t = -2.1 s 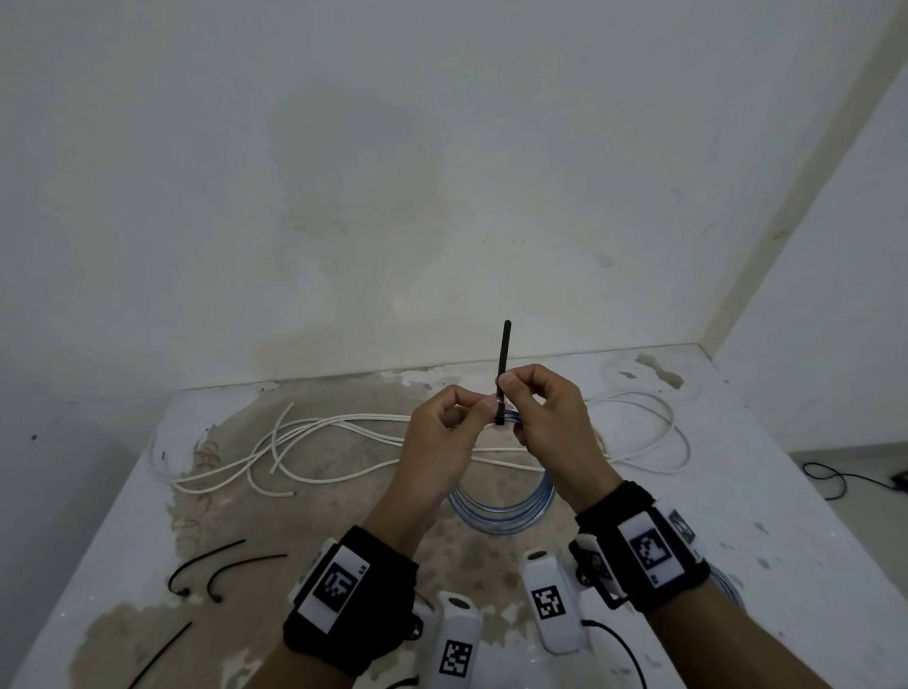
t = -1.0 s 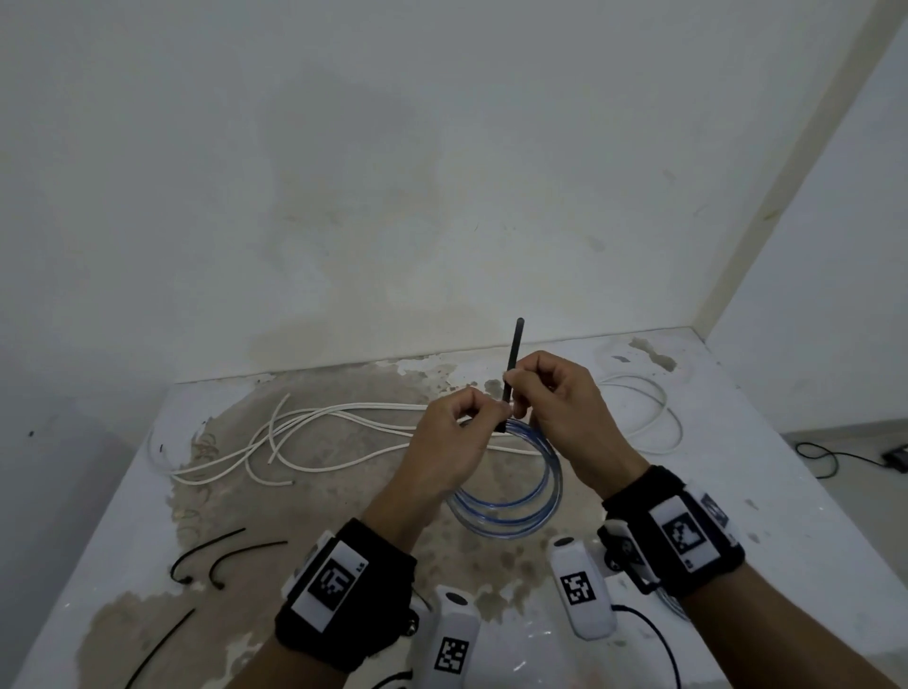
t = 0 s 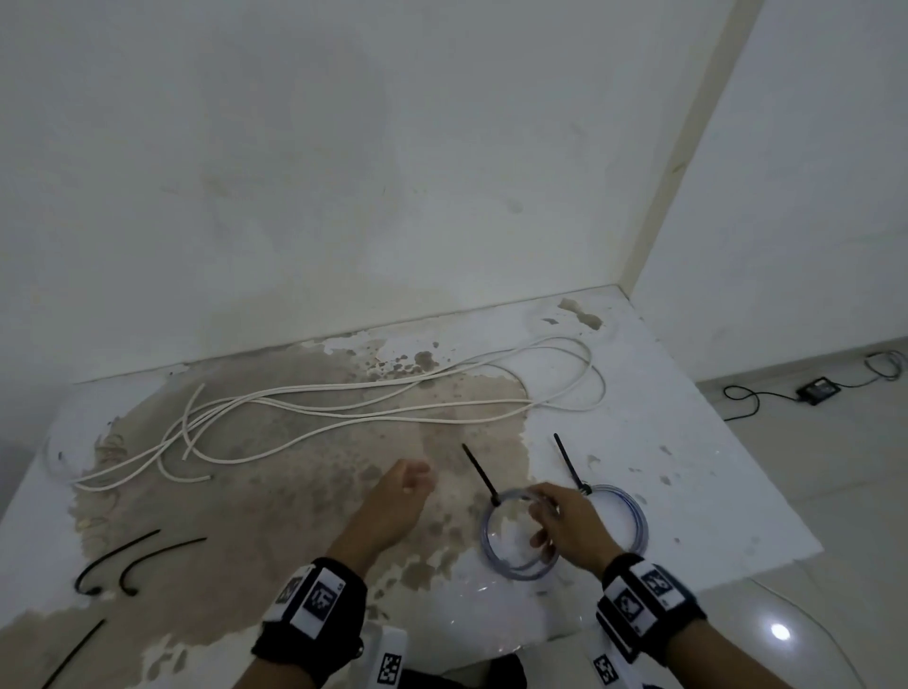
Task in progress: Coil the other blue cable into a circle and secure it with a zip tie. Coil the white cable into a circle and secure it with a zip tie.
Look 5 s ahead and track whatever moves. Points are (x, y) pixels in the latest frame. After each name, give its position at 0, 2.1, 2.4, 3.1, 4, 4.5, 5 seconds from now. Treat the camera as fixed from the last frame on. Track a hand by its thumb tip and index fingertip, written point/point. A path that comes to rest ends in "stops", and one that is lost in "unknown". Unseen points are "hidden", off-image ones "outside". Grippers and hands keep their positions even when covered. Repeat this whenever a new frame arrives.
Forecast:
white cable: (372, 403) (290, 405) (320, 398) (194, 282) (311, 338) (301, 347) (193, 327)
left hand: (432, 473)/(430, 469) (196, 408)/(191, 419) (201, 373)/(212, 402) (15, 293)/(45, 273) (227, 292)/(282, 295) (205, 292)/(263, 274) (83, 268)/(130, 249)
right hand: (536, 502)/(525, 501) (477, 520)/(469, 478) (359, 466)/(371, 401) (349, 372)/(367, 384) (327, 263)/(314, 303) (322, 312)/(310, 345) (319, 453)/(321, 445)

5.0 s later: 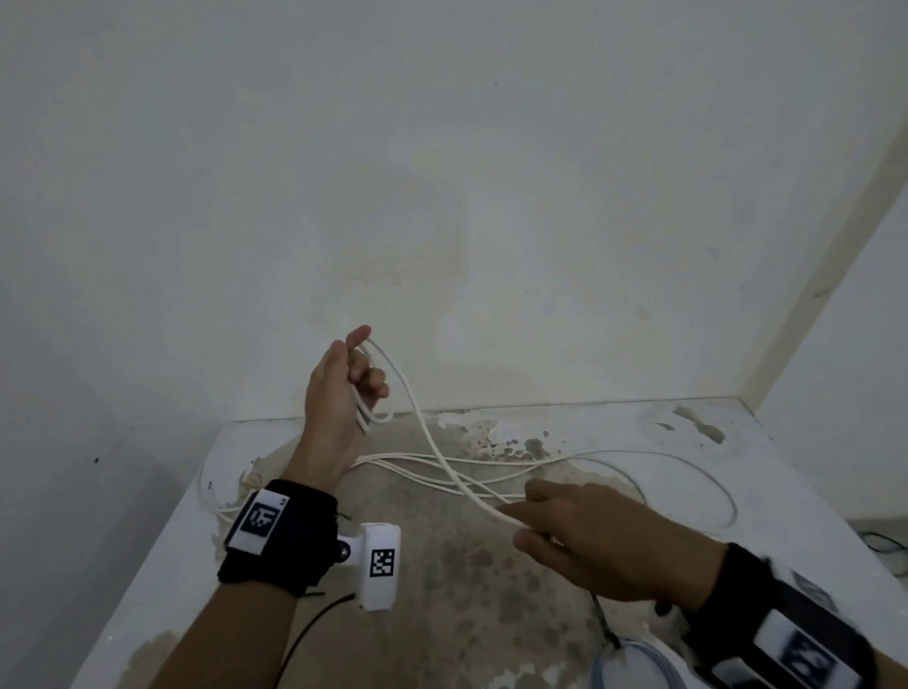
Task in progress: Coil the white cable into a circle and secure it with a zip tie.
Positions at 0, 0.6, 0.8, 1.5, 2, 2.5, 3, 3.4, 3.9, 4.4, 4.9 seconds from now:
white cable: (397, 398) (483, 435) (486, 436) (414, 448) (468, 441) (469, 434) (466, 428) (470, 438) (467, 436) (364, 391) (451, 461)
left hand: (335, 342)/(369, 331) (469, 380)/(515, 394) (462, 379)/(498, 391) (406, 369)/(435, 376) (444, 394)/(481, 406) (435, 382)/(470, 386) (425, 378)/(469, 382) (433, 386)/(482, 391) (424, 378)/(446, 404) (307, 350)/(324, 348) (463, 397)/(490, 437)
right hand: (512, 534)/(501, 524) (512, 367)/(512, 381) (531, 376)/(508, 396) (479, 503)/(465, 509) (504, 377)/(488, 382) (493, 408)/(478, 403) (466, 449)/(471, 394) (492, 430)/(487, 383) (500, 427)/(475, 406) (541, 426)/(521, 420) (449, 450)/(453, 439)

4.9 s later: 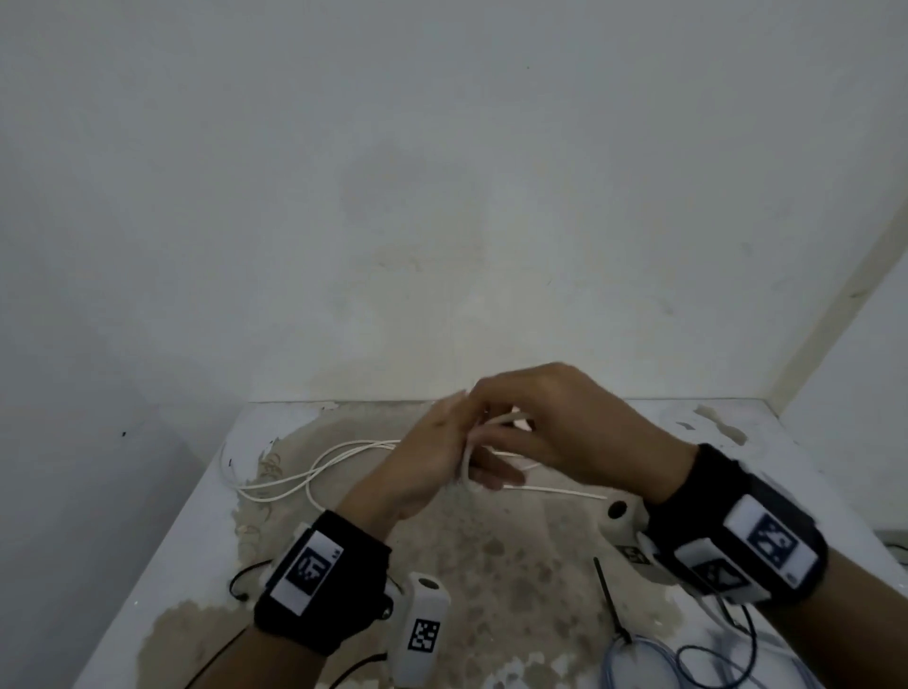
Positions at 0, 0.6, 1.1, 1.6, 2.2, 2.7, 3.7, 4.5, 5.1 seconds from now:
white cable: (472, 448) (429, 381) (465, 456) (514, 466) (505, 481) (504, 497) (511, 466) (502, 496) (508, 463)
left hand: (486, 385)/(512, 425) (385, 338)/(402, 345) (474, 400)/(496, 432) (489, 397)/(512, 430) (487, 424)/(509, 449) (488, 407)/(521, 396) (474, 407)/(504, 386) (492, 416)/(512, 399) (471, 407)/(481, 395)
right hand: (472, 436)/(476, 426) (529, 484)/(504, 478) (480, 502)/(466, 497) (557, 428)/(529, 421) (524, 455)/(512, 416) (518, 449)/(504, 412) (537, 447)/(530, 403) (527, 466)/(517, 421) (533, 463)/(532, 427)

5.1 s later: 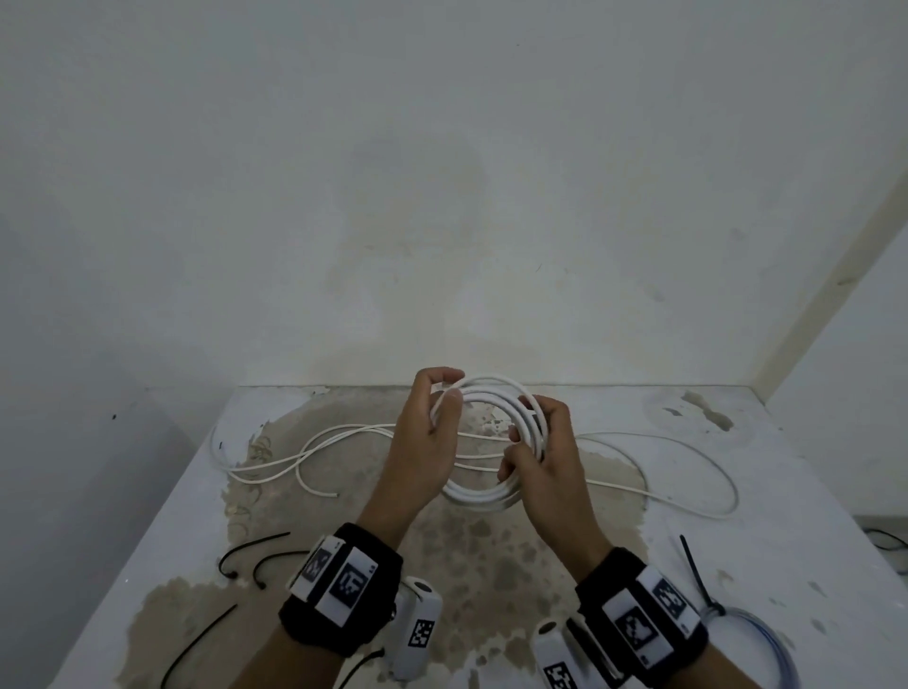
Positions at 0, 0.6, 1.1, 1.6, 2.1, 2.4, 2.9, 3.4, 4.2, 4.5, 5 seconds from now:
white cable: (490, 443) (508, 446) (501, 450) (505, 465) (531, 452) (549, 463) (517, 495) (413, 527) (419, 513) (419, 482) (420, 499)
left hand: (454, 388)/(464, 376) (473, 415)/(488, 350) (496, 418)/(487, 413) (498, 419)/(501, 424) (512, 409)/(516, 409) (519, 419)/(538, 406) (515, 446)/(509, 449) (430, 482)/(421, 478) (433, 449)/(441, 424) (406, 432)/(415, 435) (440, 435)/(435, 441)
right hand: (515, 443)/(513, 408) (537, 434)/(528, 385) (520, 431)/(505, 400) (521, 429)/(526, 382) (556, 424)/(552, 399) (575, 430)/(578, 397) (554, 424)/(529, 402) (445, 451)/(428, 447) (430, 436)/(414, 426) (445, 470)/(434, 424) (457, 495)/(443, 428)

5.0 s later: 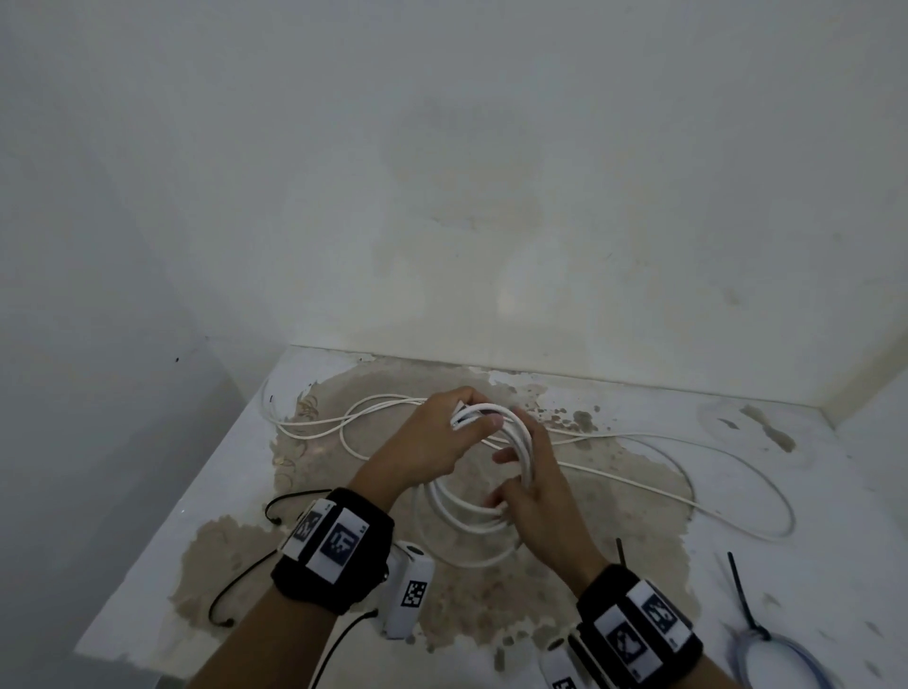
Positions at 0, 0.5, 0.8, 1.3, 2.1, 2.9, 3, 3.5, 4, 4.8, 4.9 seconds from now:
white cable: (475, 476) (471, 504) (480, 491) (505, 457) (498, 471) (508, 456) (503, 457) (477, 470) (389, 516) (402, 542) (420, 542)
left hand: (503, 415)/(496, 421) (498, 389)/(486, 414) (482, 372)/(491, 376) (417, 398)/(432, 389) (508, 391)/(524, 355) (492, 388)/(497, 376) (490, 388)/(500, 362) (479, 418)/(479, 397) (382, 457)/(380, 470) (260, 545)/(252, 536) (231, 587)/(211, 584)
right hand: (510, 477)/(506, 409) (496, 461)/(480, 432) (503, 439)/(486, 420) (544, 414)/(529, 394) (539, 403)/(519, 392) (553, 403)/(539, 410) (552, 403)/(538, 408) (509, 405)/(494, 417) (407, 442)/(399, 461) (426, 481)/(422, 525) (446, 484)/(437, 524)

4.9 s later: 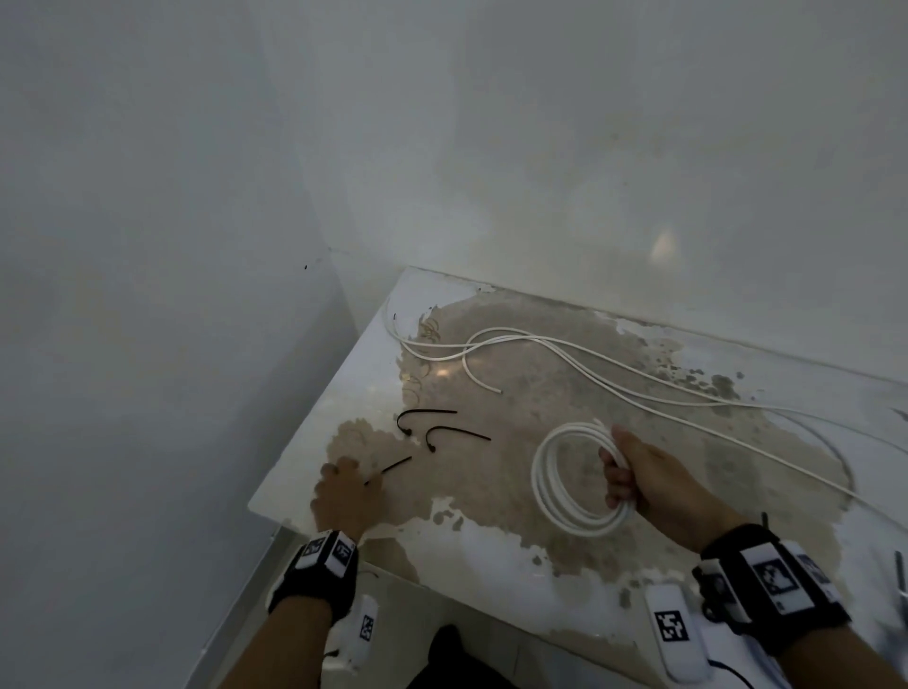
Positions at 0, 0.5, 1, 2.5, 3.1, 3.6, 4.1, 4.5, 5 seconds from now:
white cable: (582, 479) (617, 462) (665, 431) (671, 481) (676, 460) (688, 466) (692, 442) (717, 450) (741, 463)
black zip tie: (389, 467) (488, 474) (595, 441) (727, 396) (740, 424) (736, 393) (735, 366) (770, 371) (799, 409)
left hand: (377, 482)/(357, 476) (457, 482)/(457, 487) (570, 464)/(571, 462) (700, 408)/(695, 417) (693, 452)/(711, 437) (700, 392)/(712, 388) (694, 366)/(714, 354) (721, 366)/(736, 357) (757, 398)/(776, 404)
right hand: (614, 427)/(601, 464) (649, 421)/(621, 450) (699, 396)/(679, 426) (704, 407)/(684, 390) (726, 402)/(713, 380) (719, 397)/(707, 369) (727, 386)/(719, 356) (764, 393)/(759, 361) (783, 414)/(778, 382)

